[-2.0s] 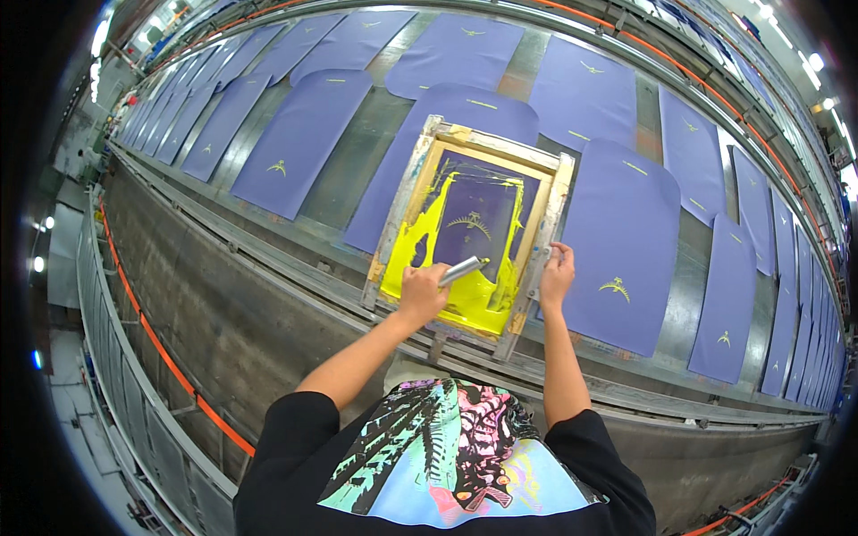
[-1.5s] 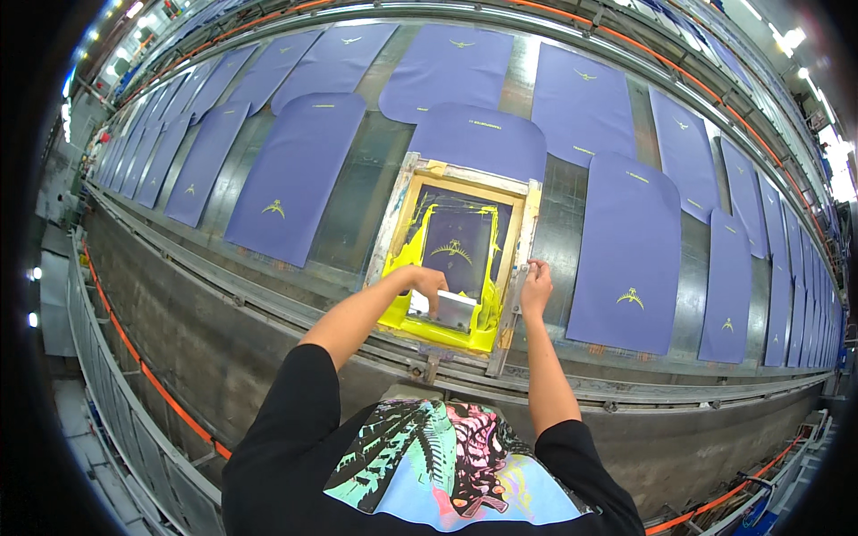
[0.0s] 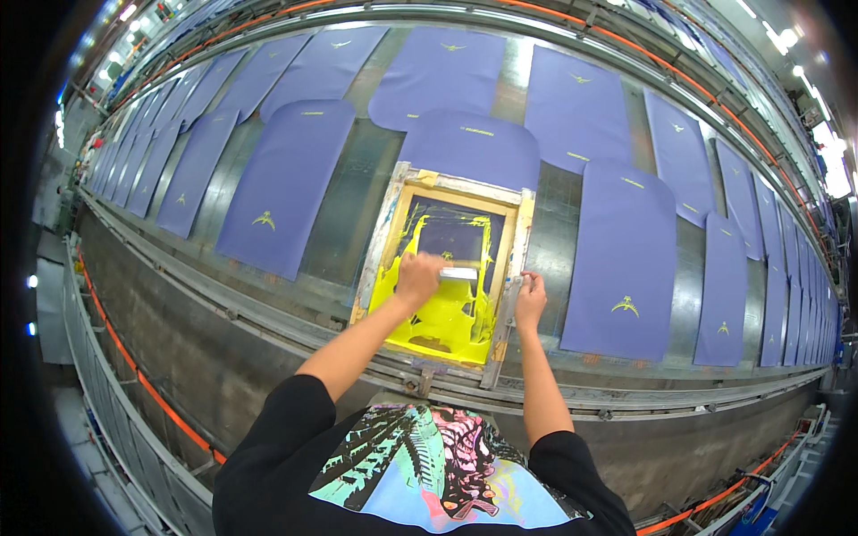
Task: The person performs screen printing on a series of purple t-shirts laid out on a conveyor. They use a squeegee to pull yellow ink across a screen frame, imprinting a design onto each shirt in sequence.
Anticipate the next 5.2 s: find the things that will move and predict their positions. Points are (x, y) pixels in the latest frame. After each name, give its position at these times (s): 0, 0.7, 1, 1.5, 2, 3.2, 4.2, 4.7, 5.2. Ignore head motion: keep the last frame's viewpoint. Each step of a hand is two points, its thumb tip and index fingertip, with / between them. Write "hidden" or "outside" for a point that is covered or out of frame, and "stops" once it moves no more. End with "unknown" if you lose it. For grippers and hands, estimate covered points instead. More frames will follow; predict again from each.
screen printing frame with yellow ink: (441, 273) (487, 272) (497, 271) (451, 265) (456, 276) (455, 278) (481, 263) (449, 258) (448, 270)
metal-handled squeegee: (448, 272) (497, 331) (503, 337) (449, 322) (460, 227) (462, 281) (495, 326) (455, 301) (445, 290)
left hand: (436, 268)/(449, 266) (484, 330)/(496, 325) (481, 344)/(498, 330) (442, 329)/(448, 316) (447, 239)/(454, 233) (451, 278)/(461, 276) (486, 332)/(498, 321) (449, 308)/(451, 300) (426, 298)/(434, 287)
right hand: (529, 276)/(526, 275) (575, 271)/(571, 270) (584, 276)/(579, 275) (538, 268)/(533, 267) (538, 274)/(534, 274) (540, 276)/(536, 276) (572, 261)/(568, 259) (529, 262)/(525, 262) (516, 268)/(513, 264)

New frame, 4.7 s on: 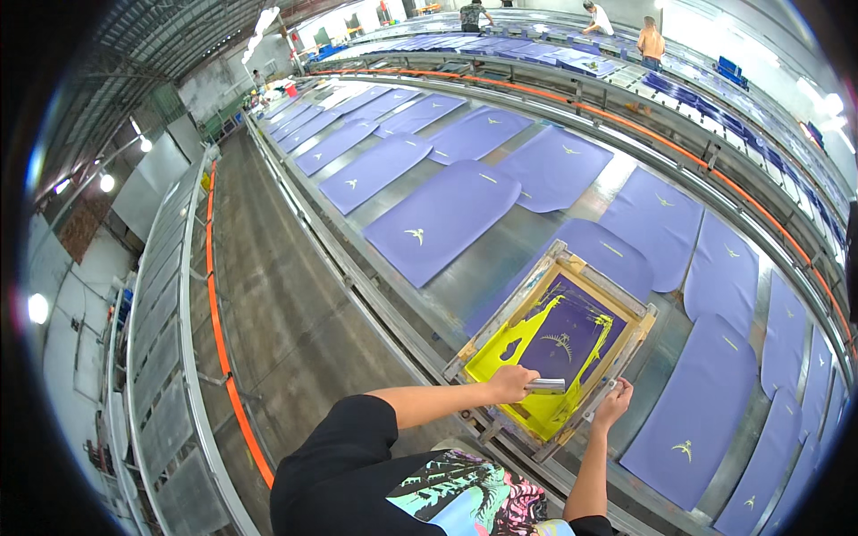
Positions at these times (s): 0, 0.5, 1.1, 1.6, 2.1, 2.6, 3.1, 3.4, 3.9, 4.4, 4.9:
screen printing frame with yellow ink: (554, 346) (547, 355) (541, 350) (537, 350) (542, 352) (527, 343) (523, 325) (494, 303) (470, 200) (489, 191) (494, 197)
metal-handled squeegee: (539, 386) (535, 372) (522, 380) (547, 350) (572, 313) (511, 379) (498, 364) (470, 348) (484, 177) (472, 202) (508, 186)
left hand: (529, 390)/(536, 383) (514, 369)/(526, 364) (517, 371)/(528, 373) (534, 344)/(545, 347) (557, 313)/(564, 316) (501, 376)/(514, 379) (480, 370)/(498, 359) (462, 353)/(471, 344) (471, 184)/(481, 184) (468, 198)/(477, 200) (499, 181)/(507, 186)
right hand: (623, 382)/(619, 380) (609, 381)/(608, 377) (610, 387)/(606, 386) (610, 385)/(606, 384) (608, 385)/(605, 384) (604, 379)/(600, 377) (600, 362)/(596, 360) (571, 338)/(567, 336) (539, 219)/(536, 225) (545, 206)/(544, 210) (549, 212)/(547, 216)

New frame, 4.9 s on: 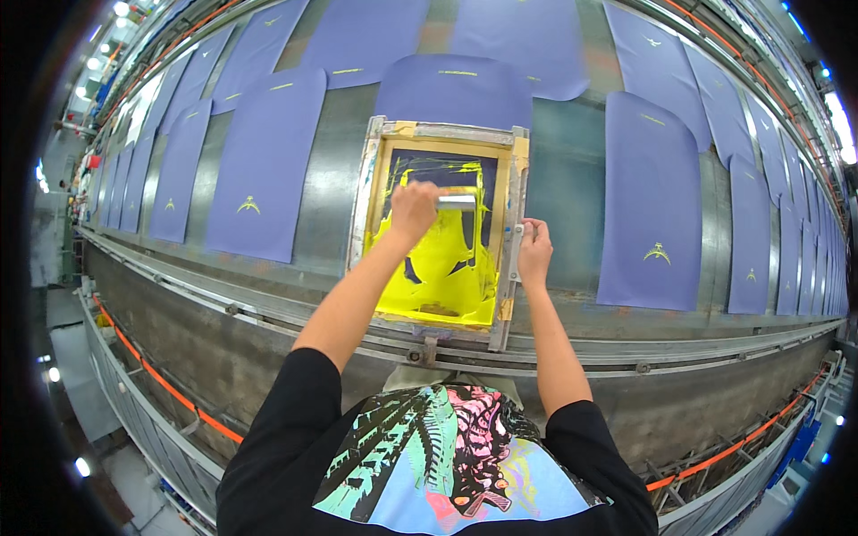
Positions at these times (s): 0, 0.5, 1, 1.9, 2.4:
screen printing frame with yellow ink: (437, 230) (416, 285) (463, 351) (440, 298) (650, 396)
metal-handled squeegee: (445, 201) (418, 222) (472, 370) (433, 369) (631, 444)
left hand: (428, 202)/(442, 200) (397, 228)/(411, 222) (455, 364)/(470, 356) (422, 381)/(436, 364) (623, 450)/(631, 433)
right hand: (531, 222)/(526, 224) (536, 271)/(531, 271) (561, 332)/(556, 328) (547, 300)/(542, 295) (723, 370)/(717, 365)

